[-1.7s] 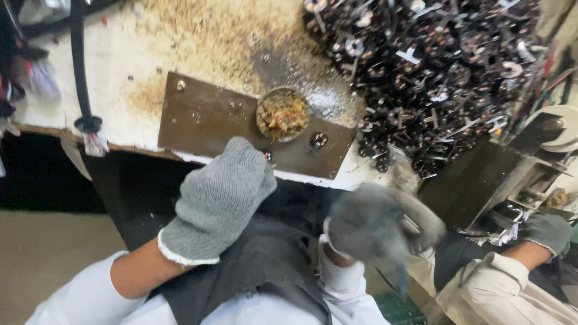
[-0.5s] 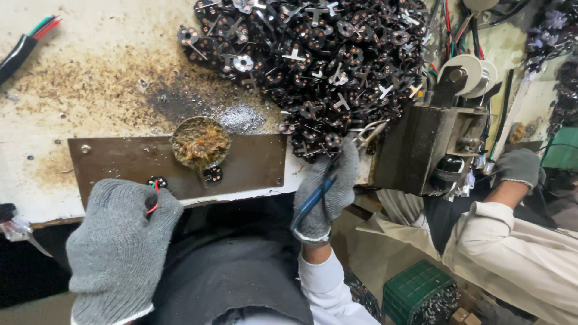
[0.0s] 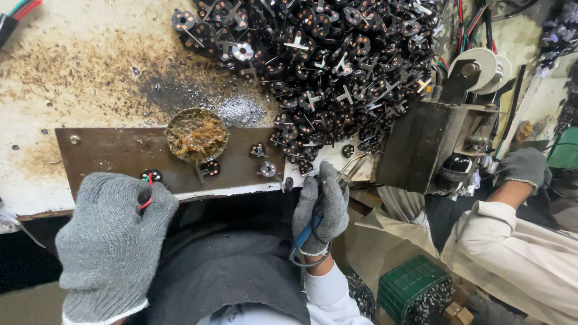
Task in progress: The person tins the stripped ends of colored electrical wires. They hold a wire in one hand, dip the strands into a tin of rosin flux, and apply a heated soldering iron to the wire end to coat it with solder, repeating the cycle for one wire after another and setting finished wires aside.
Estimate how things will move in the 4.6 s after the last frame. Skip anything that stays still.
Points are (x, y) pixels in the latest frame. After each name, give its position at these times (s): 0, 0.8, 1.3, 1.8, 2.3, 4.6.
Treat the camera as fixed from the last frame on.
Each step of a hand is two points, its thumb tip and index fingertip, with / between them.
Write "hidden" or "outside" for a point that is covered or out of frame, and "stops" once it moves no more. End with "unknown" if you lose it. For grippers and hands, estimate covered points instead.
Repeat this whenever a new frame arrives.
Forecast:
blue-handled soldering iron: (325, 200) (317, 215) (290, 197) (294, 201) (287, 196) (272, 188)
black cable with colored wire ends: (146, 196) (151, 190) (152, 185) (155, 189) (152, 195) hidden
left hand: (164, 193)/(144, 196) (167, 185)/(147, 193) (168, 182)/(151, 187) (169, 187)/(150, 193) (170, 194)/(150, 197) unknown
right hand: (308, 177)/(323, 170) (300, 195)/(308, 192) (274, 178)/(277, 174) (272, 177)/(289, 171) (259, 170)/(272, 157) (250, 164)/(251, 160)

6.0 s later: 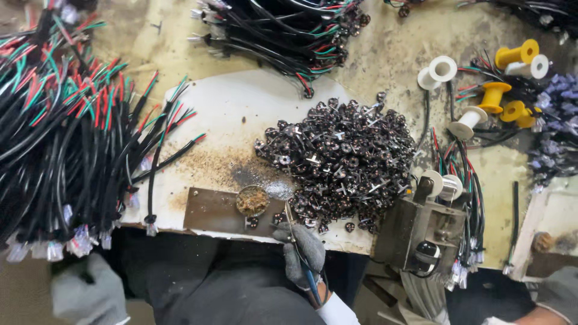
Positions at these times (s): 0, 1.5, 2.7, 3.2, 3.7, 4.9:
blue-handled soldering iron: (300, 248) (356, 193) (314, 269) (320, 268) (325, 234) (302, 270)
black cable with colored wire ends: (157, 152) (165, 116) (287, 258) (290, 251) (294, 233) (267, 263)
pile of black contact discs: (343, 162) (343, 162) (343, 162) (345, 178) (360, 177) (341, 175)
left hand: (101, 246)/(92, 250) (147, 182)/(147, 161) (334, 97)/(355, 71) (342, 147)/(358, 128) (310, 155)/(325, 128) (248, 269)/(249, 266)
right hand: (287, 239)/(286, 228) (320, 182)/(361, 158) (295, 264)/(304, 254) (309, 253)/(318, 248) (305, 229)/(316, 218) (283, 268)/(303, 249)

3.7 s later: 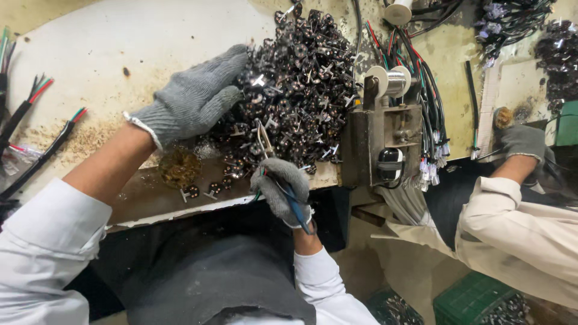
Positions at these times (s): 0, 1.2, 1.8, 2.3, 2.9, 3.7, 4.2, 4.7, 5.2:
blue-handled soldering iron: (280, 179) (264, 224) (248, 250) (251, 206) (226, 214) (275, 231) (269, 233) (271, 234) (289, 220)
black cable with colored wire ends: (258, 191) (239, 231) (214, 227) (199, 226) (201, 230) (222, 242) stops
pile of black contact discs: (294, 99) (272, 104) stops
left hand: (232, 94)/(239, 55) (209, 244)/(211, 241) (197, 227)/(193, 223) (175, 208)/(174, 210) (178, 219)/(174, 219) (195, 228)/(186, 223) (198, 222)/(187, 219) (199, 226)/(189, 223) (195, 221)/(187, 223)
right hand: (258, 181)/(265, 165) (244, 229)/(259, 203) (224, 242)/(232, 222) (231, 199)/(228, 192) (217, 214)/(221, 206) (254, 228)/(258, 219) (251, 241)/(253, 226) (254, 237)/(253, 226) (261, 217)/(265, 211)

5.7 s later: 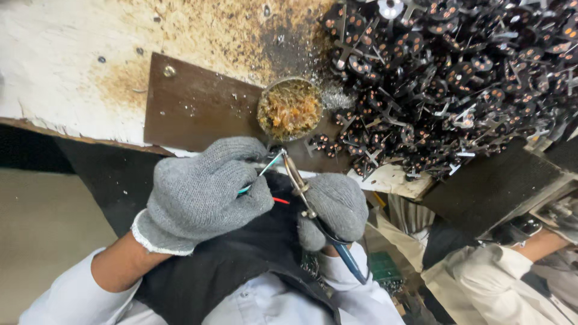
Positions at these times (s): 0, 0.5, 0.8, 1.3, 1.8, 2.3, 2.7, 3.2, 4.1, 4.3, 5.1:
blue-handled soldering iron: (321, 219) (332, 213) (337, 212) (336, 212) (407, 253) (352, 181) (357, 229) (341, 218) (334, 191) (308, 191) (306, 183)
black cable with colored wire ends: (253, 181) (250, 180) (252, 180) (254, 178) (254, 177) (254, 174) (250, 173) (266, 202) (244, 179) (236, 175) (249, 171)
round black contact disc: (276, 153) (276, 153) (276, 153) (276, 153) (276, 153) (276, 153) (276, 153) (288, 179) (270, 177) (272, 169) (276, 155)
left hand: (260, 181)/(249, 177) (262, 178)/(251, 173) (260, 179)/(248, 176) (260, 178)/(248, 176) (264, 175)/(252, 173) (259, 172)/(251, 172) (259, 172)/(249, 167) (276, 227)/(276, 206) (261, 169)/(244, 168) (262, 160)/(245, 159) (262, 174)/(252, 164)
right hand: (301, 206)/(306, 193) (303, 198)/(307, 188) (301, 198)/(308, 187) (307, 197)/(316, 183) (337, 209)/(348, 188) (319, 184)/(332, 162) (323, 192)/(337, 169) (301, 211)/(314, 203) (294, 169)/(296, 163) (255, 184)/(285, 170) (274, 161)/(299, 164)

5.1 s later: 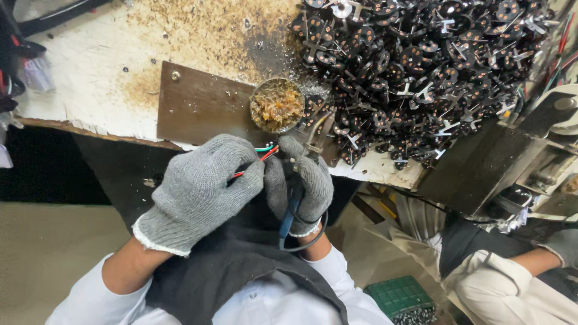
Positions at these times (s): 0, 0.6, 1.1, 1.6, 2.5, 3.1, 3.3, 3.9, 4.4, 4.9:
blue-handled soldering iron: (301, 176) (299, 175) (330, 205) (315, 216) (344, 195) (317, 217) (312, 214) (334, 197) (335, 194) (350, 182)
left hand: (260, 168)/(251, 160) (263, 172)/(246, 167) (266, 170)/(245, 168) (268, 175)/(247, 173) (265, 170)/(243, 168) (266, 172)/(244, 172) (266, 172)/(242, 171) (265, 170)/(242, 166) (265, 171)/(244, 168) (271, 166)/(248, 163)
right hand: (272, 161)/(292, 158) (266, 167)/(288, 162) (303, 178)/(307, 172) (297, 198)/(300, 187) (315, 195)/(310, 182) (298, 206)/(301, 193) (294, 207)/(297, 191) (302, 197)/(301, 180) (314, 177)/(310, 164) (333, 181)/(359, 157)

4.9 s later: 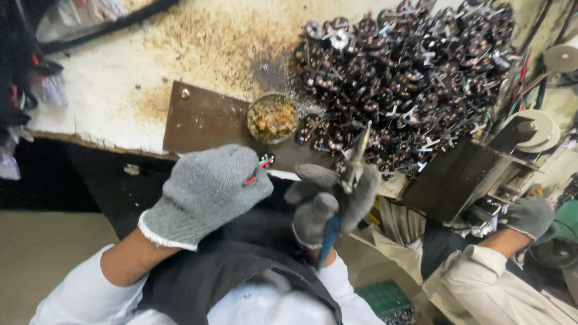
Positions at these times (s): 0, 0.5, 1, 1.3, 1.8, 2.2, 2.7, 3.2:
blue-handled soldering iron: (343, 194) (306, 179) (321, 195) (286, 186) (323, 190) (311, 189) (305, 174) (300, 184)
black cable with colored wire ends: (255, 174) (221, 165) (225, 163) (226, 164) (229, 163) (229, 163) (223, 164) (223, 163)
round black contact disc: (266, 160) (237, 147) stops
round black contact disc: hidden hidden (299, 158) (264, 158) stops
round black contact disc: hidden hidden hidden hidden (304, 153) (302, 154) (290, 150) (287, 156)
left hand: (270, 177)/(247, 175) (236, 164)/(218, 164) (241, 163)/(223, 162) (243, 165)/(224, 163) (244, 164)/(224, 162) (245, 164)/(226, 161) (237, 165)/(218, 165) (236, 161)/(220, 162)
right hand: (328, 192)/(352, 171) (285, 162)/(306, 154) (300, 162)/(312, 156) (277, 162)/(284, 153) (303, 158)/(320, 151) (290, 162)/(302, 155) (287, 161)/(295, 152) (280, 163)/(294, 159)

